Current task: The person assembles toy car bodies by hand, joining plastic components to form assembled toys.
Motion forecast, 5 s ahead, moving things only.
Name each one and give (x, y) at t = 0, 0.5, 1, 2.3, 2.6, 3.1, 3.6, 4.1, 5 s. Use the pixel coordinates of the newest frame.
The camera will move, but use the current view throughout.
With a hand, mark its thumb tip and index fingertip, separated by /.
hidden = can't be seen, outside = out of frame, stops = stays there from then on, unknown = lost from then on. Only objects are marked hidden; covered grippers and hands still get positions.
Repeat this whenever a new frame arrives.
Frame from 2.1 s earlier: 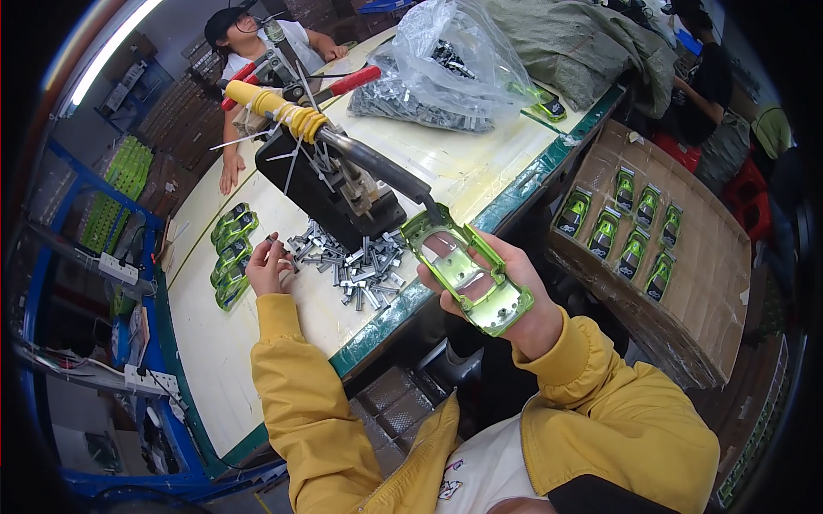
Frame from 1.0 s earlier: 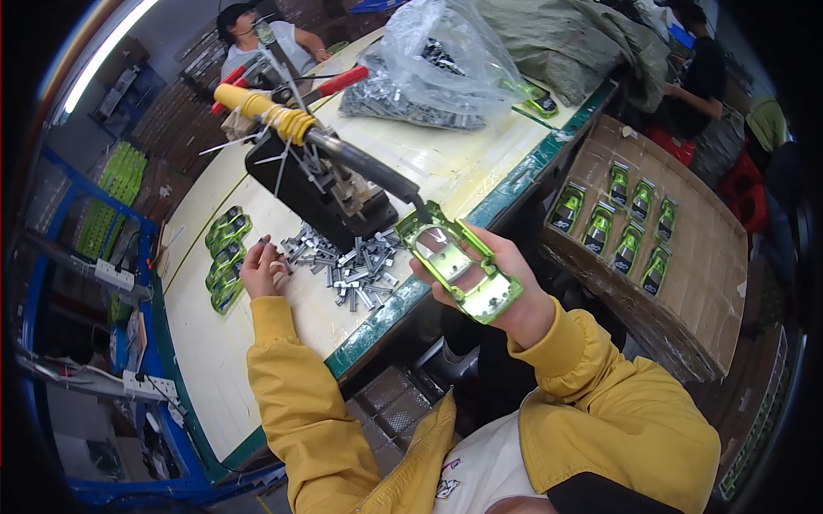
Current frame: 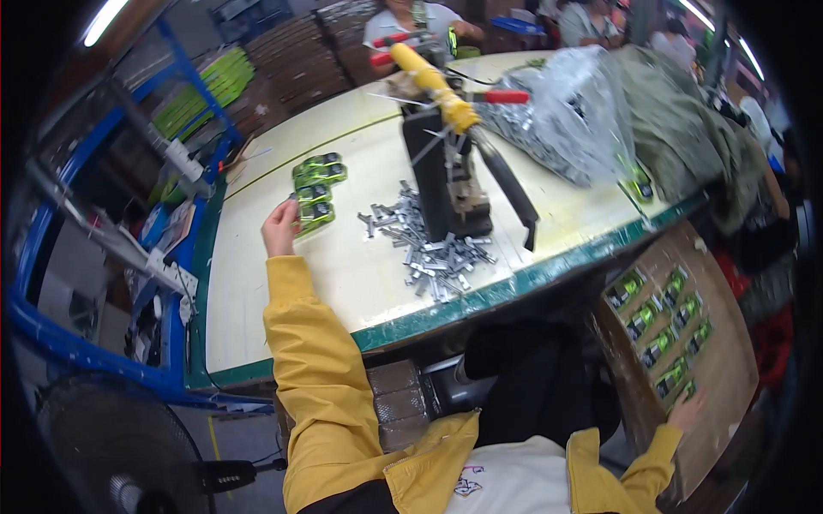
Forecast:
green toy car body: (315, 217) (309, 222) (308, 232) (382, 343) (523, 328) (552, 297) (558, 294) stops
small gray plastic part: hidden hidden hidden hidden hidden (390, 230) (372, 210) stops
left hand: (295, 204)/(296, 201) (281, 225)/(282, 227) (280, 237)/(283, 235) (383, 240)/(384, 231) (390, 237)/(388, 230) (384, 230)/(383, 228) (374, 222)/(370, 204) (370, 219)/(371, 209) (367, 216)/(369, 213)
right hand: (689, 392)/(704, 384) (576, 341)/(569, 328) (494, 361)/(484, 353) (389, 355)/(374, 310) (533, 296)/(505, 287) (564, 267)/(536, 254) (568, 265)/(541, 252) unknown

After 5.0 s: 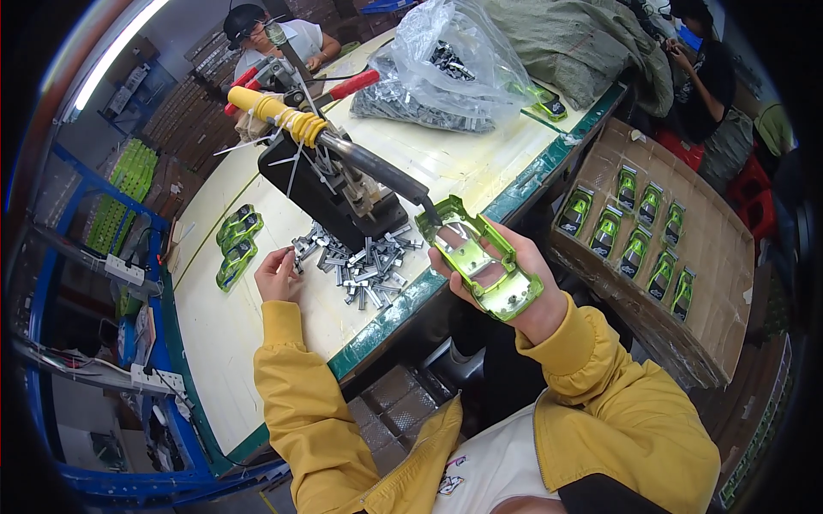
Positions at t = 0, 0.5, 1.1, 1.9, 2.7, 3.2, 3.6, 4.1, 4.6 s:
green toy car body: (478, 258) (480, 257) (474, 261) (467, 265) (468, 267) (457, 273) (449, 276) (490, 283) (696, 285)
left hand: (290, 253)/(291, 249) (293, 255)/(289, 254) (294, 255)/(293, 252) (276, 250)/(278, 244) (283, 251)/(282, 243) (285, 251)/(284, 243) (286, 252)/(285, 242) (276, 253)/(272, 244) (263, 253)/(268, 244)

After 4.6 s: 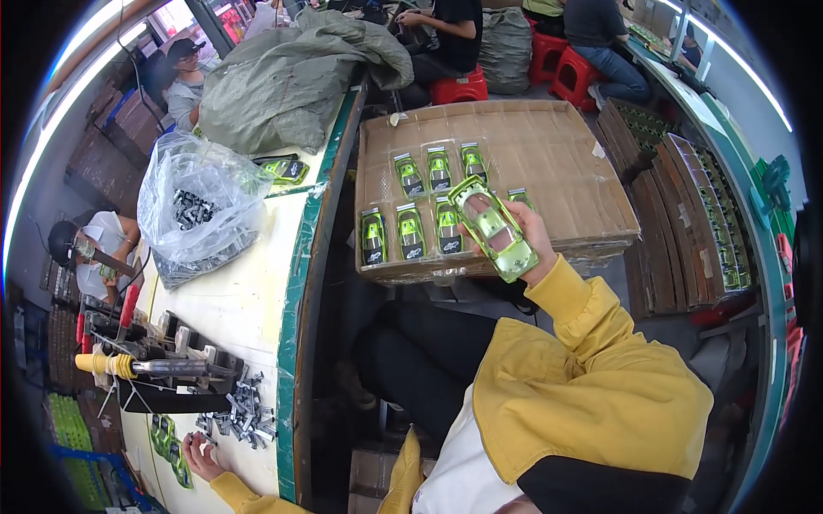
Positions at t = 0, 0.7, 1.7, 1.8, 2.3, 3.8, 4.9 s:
green toy car body: (492, 229) (512, 165) stops
green toy car body: (179, 468) (179, 468) (179, 468) (179, 468) (179, 468) (267, 490) (267, 492)
green toy car body: (167, 439) (167, 439) (167, 439) (167, 439) (178, 427) (248, 466) (248, 466)
green toy car body: (157, 433) (157, 433) (157, 433) (157, 433) (164, 422) (213, 463) (213, 463)
small gray plastic part: hidden hidden (161, 465) (145, 444) (156, 428) (246, 496) (245, 493)
left hand: (189, 443)/(187, 433) (188, 440)/(185, 436) (164, 461)/(164, 460) (147, 445)/(144, 447) (157, 426)/(153, 429) (246, 497)/(250, 502) (252, 497)/(253, 501)
right hand: (503, 199)/(471, 198) (506, 168)/(516, 149) (436, 226)/(424, 208) (407, 285)/(390, 273) (376, 375)/(355, 371) (286, 494)/(242, 485) (286, 494)/(231, 493)

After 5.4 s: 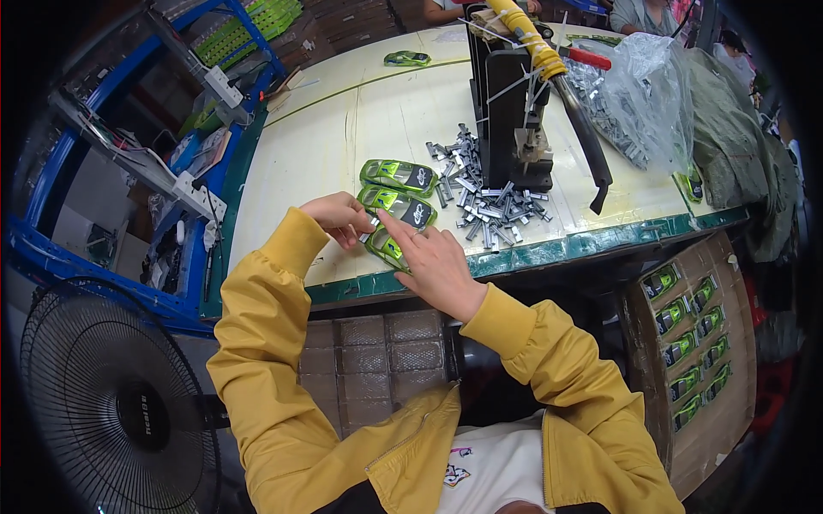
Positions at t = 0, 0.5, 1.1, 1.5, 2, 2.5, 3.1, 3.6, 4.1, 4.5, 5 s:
green toy car body: (387, 245) (380, 243) (395, 262) (557, 286) (576, 267) (582, 263) (585, 265) (583, 264) (580, 261) (567, 262) (569, 262)
left hand: (372, 228)/(363, 231) (367, 236)/(363, 240) (410, 204)/(415, 197) (454, 196)/(440, 196) (434, 144)/(430, 148) (434, 138)/(433, 143) stops
right hand: (407, 272)/(388, 212) (395, 263)/(369, 221) (415, 291)/(399, 255) (588, 263)/(562, 248) (612, 248)/(593, 236) (620, 245)/(602, 229) (623, 247)/(606, 231) (626, 244)/(604, 229) (622, 242)/(601, 224) (608, 242)/(586, 226) (610, 240)/(589, 226)

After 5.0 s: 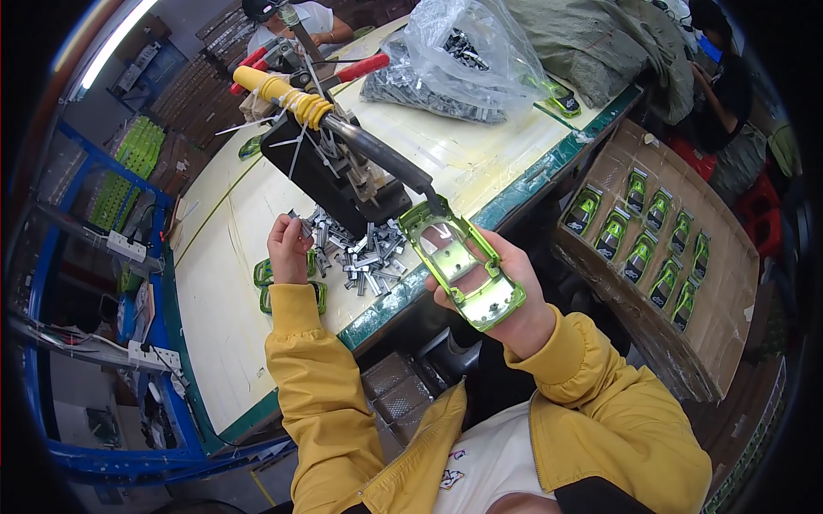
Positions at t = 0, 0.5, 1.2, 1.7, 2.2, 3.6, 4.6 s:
green toy car body: (460, 263) (464, 261) (465, 261) (467, 259) hidden hidden (712, 292)
left hand: (293, 218)/(294, 225) (295, 219)/(294, 225) (295, 219)/(295, 226) (298, 220)/(297, 226) (299, 220)/(297, 226) (300, 219)/(298, 226) (272, 215)/(275, 216)

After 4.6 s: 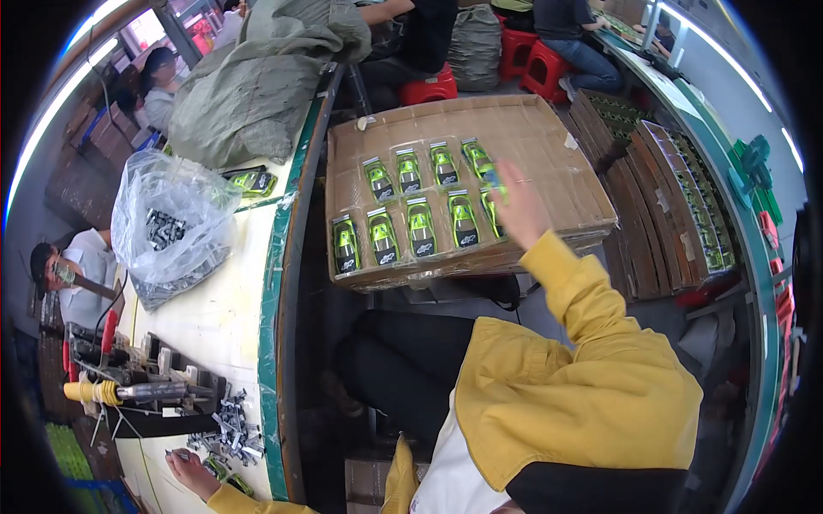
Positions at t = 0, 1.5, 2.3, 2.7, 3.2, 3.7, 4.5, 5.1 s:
green toy car body: (496, 188) (519, 216) stops
green toy car body: (238, 484) (239, 498) (275, 495) (289, 406) (263, 395) (259, 394) (258, 399) (254, 403)
small gray plastic part: (179, 454) (233, 505) hidden hidden hidden hidden hidden hidden
left hand: (171, 454)/(173, 453) (231, 503)/(235, 509) (223, 450)/(221, 445) (211, 440)/(210, 439) (186, 445)/(188, 441) (185, 448)/(184, 445) (190, 446)/(183, 444) (195, 444)/(186, 439)
right hand: (490, 197)/(494, 170) (273, 508)/outside (290, 495)/(253, 484) (269, 383)/(254, 400) (245, 368)/(226, 387) (240, 366)/(221, 389) (239, 370)/(219, 387) (238, 373)/(218, 390)

